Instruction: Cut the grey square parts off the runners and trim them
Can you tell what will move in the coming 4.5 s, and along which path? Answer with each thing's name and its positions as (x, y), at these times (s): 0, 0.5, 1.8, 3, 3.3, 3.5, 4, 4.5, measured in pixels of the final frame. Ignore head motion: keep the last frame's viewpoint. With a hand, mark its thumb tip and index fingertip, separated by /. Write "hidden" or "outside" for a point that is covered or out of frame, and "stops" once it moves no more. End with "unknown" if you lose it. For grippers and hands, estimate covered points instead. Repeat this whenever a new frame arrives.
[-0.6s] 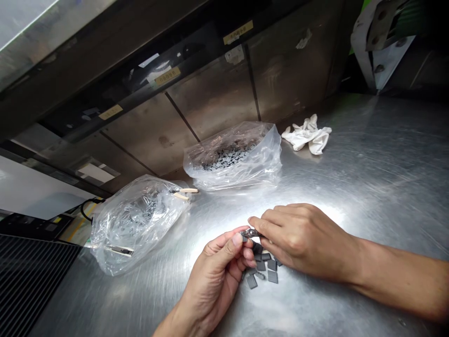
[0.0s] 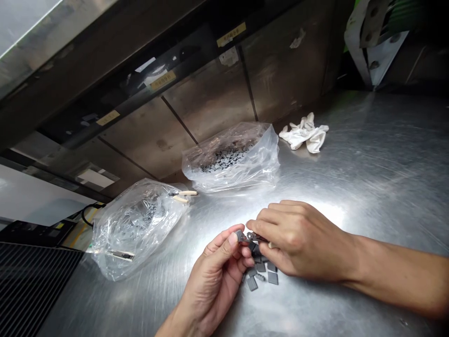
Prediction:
small side cutters with cream handles: (258, 238) (257, 239) (257, 234) (275, 243) (276, 244) (274, 244) (264, 230) (261, 235)
grey square part: (240, 236) (240, 236) (241, 234) (231, 229) (234, 231) (234, 233) (238, 235) (241, 238)
left hand: (241, 235)/(242, 230) (242, 236)/(244, 231) (240, 234)/(244, 228) (228, 230)/(235, 223) (234, 232)/(236, 221) (238, 237)/(237, 226) (242, 237)/(239, 229) (247, 240)/(245, 232)
right hand: (262, 237)/(257, 239) (262, 236)/(262, 241) (264, 234)/(265, 237) (282, 246)/(275, 255) (281, 248)/(276, 258) (280, 250)/(273, 258) (265, 231)/(251, 229) (260, 237)/(253, 235)

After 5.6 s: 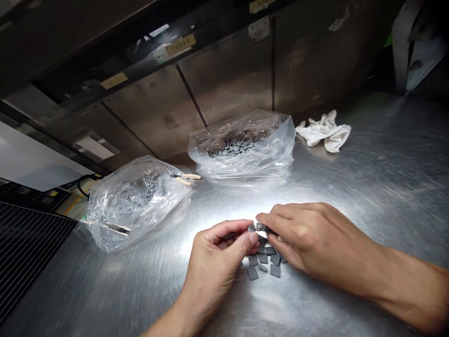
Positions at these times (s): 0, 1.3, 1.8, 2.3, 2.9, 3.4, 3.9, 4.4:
small side cutters with cream handles: (266, 229) (267, 230) (287, 218) (288, 223) (268, 231) (281, 194) (281, 214) (273, 220)
grey square part: (252, 228) (252, 229) (239, 219) (227, 235) hidden hidden hidden hidden
grey square part: hidden hidden hidden (268, 232) (247, 233) (239, 222) (245, 221) (247, 222)
left hand: (262, 234)/(255, 225) (261, 234)/(256, 227) (245, 221)/(245, 211) (237, 222)/(243, 227) (244, 227)/(254, 239) (238, 217)/(243, 212) (243, 222)/(248, 212) (245, 223)/(249, 216)
right hand: (269, 233)/(264, 232) (269, 231)/(265, 234) (284, 227)/(285, 232) (272, 243)/(268, 237) (252, 240)/(241, 229) (261, 195)/(260, 187) (278, 220)/(258, 198) (275, 219)/(263, 205)

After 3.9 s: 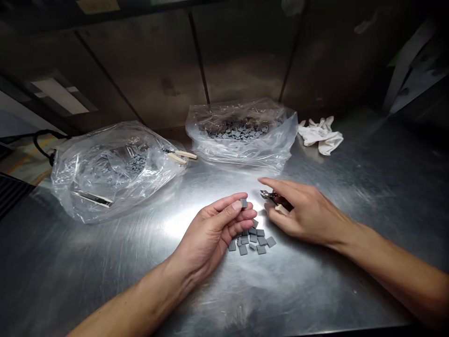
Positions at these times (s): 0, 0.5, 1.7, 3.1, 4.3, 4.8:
small side cutters with cream handles: (276, 200) (268, 205) (265, 209) (262, 210) (263, 214) (265, 210)
left hand: (242, 204)/(247, 195) (243, 206)/(247, 200) (249, 207)/(251, 204) (247, 208)/(249, 201) (240, 209)/(243, 202) (241, 209)/(245, 202)
right hand: (273, 206)/(258, 184) (270, 204)/(260, 191) (274, 205)/(262, 197) (269, 210)/(260, 202) (268, 216)/(263, 213) (272, 212)/(268, 216)

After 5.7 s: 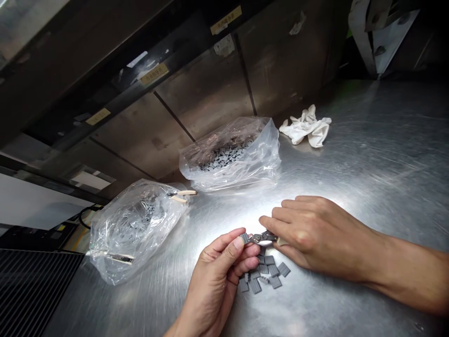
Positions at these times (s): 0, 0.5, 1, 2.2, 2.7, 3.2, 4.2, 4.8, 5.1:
small side cutters with cream handles: (267, 237) (270, 227) (286, 268) (276, 245) (275, 238) (269, 239) (267, 241) (266, 244) (266, 245)
grey square part: (245, 239) (244, 238) (234, 238) hidden hidden hidden hidden hidden hidden
grey square part: hidden hidden hidden (254, 254) (243, 249) (243, 250) (244, 250) stops
left hand: (242, 240)/(242, 230) (244, 239)/(245, 229) (232, 236)/(235, 229) (252, 249)/(263, 266) (239, 240)/(251, 241) (241, 240)/(251, 240) (238, 238)/(251, 251) (242, 240)/(252, 249) (243, 239)/(252, 249)
right hand: (275, 233)/(277, 238) (278, 227)/(277, 231) (302, 276)/(279, 273) (263, 258)/(253, 247) (277, 240)/(257, 235) (271, 235)/(262, 233) (271, 238)/(260, 235) (270, 241)/(260, 236) (269, 240)/(264, 240)

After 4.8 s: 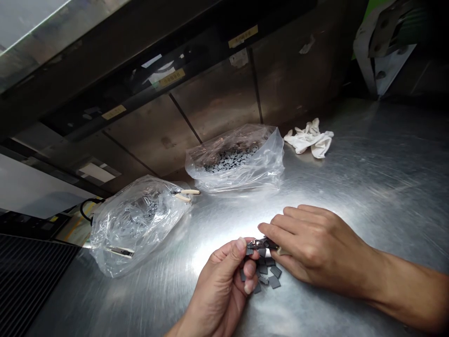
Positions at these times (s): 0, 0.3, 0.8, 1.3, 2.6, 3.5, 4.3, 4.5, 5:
grey square part: (249, 250) (249, 251) (247, 245) (247, 246) (246, 245) (244, 237) (249, 240) stops
left hand: (247, 238)/(255, 248) (248, 237)/(255, 247) (245, 235)/(252, 240) (245, 235)/(251, 242) (246, 234)/(253, 240) (243, 233)/(244, 229) (249, 237)/(253, 235) stops
right hand: (272, 242)/(263, 236) (272, 240)/(267, 241) (276, 248)/(272, 249) (272, 249)/(268, 247) (274, 246)/(274, 247) (272, 241)/(262, 239) (273, 242)/(276, 245) stops

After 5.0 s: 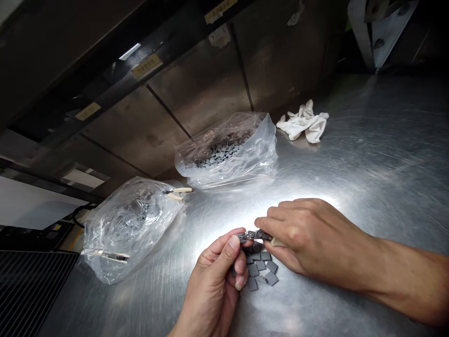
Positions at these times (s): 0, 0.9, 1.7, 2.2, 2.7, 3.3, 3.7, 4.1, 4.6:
small side cutters with cream handles: (262, 235) (262, 236) (269, 218) (267, 232) (264, 248) (273, 224) (261, 228) (271, 229) (266, 235)
grey square part: (242, 237) (242, 238) (245, 239) (235, 244) (226, 250) hidden hidden hidden hidden
grey square part: hidden hidden hidden hidden hidden (252, 237) (244, 244) stops
right hand: (267, 238)/(273, 241) (266, 238)/(273, 242) (274, 220)/(279, 231) unknown

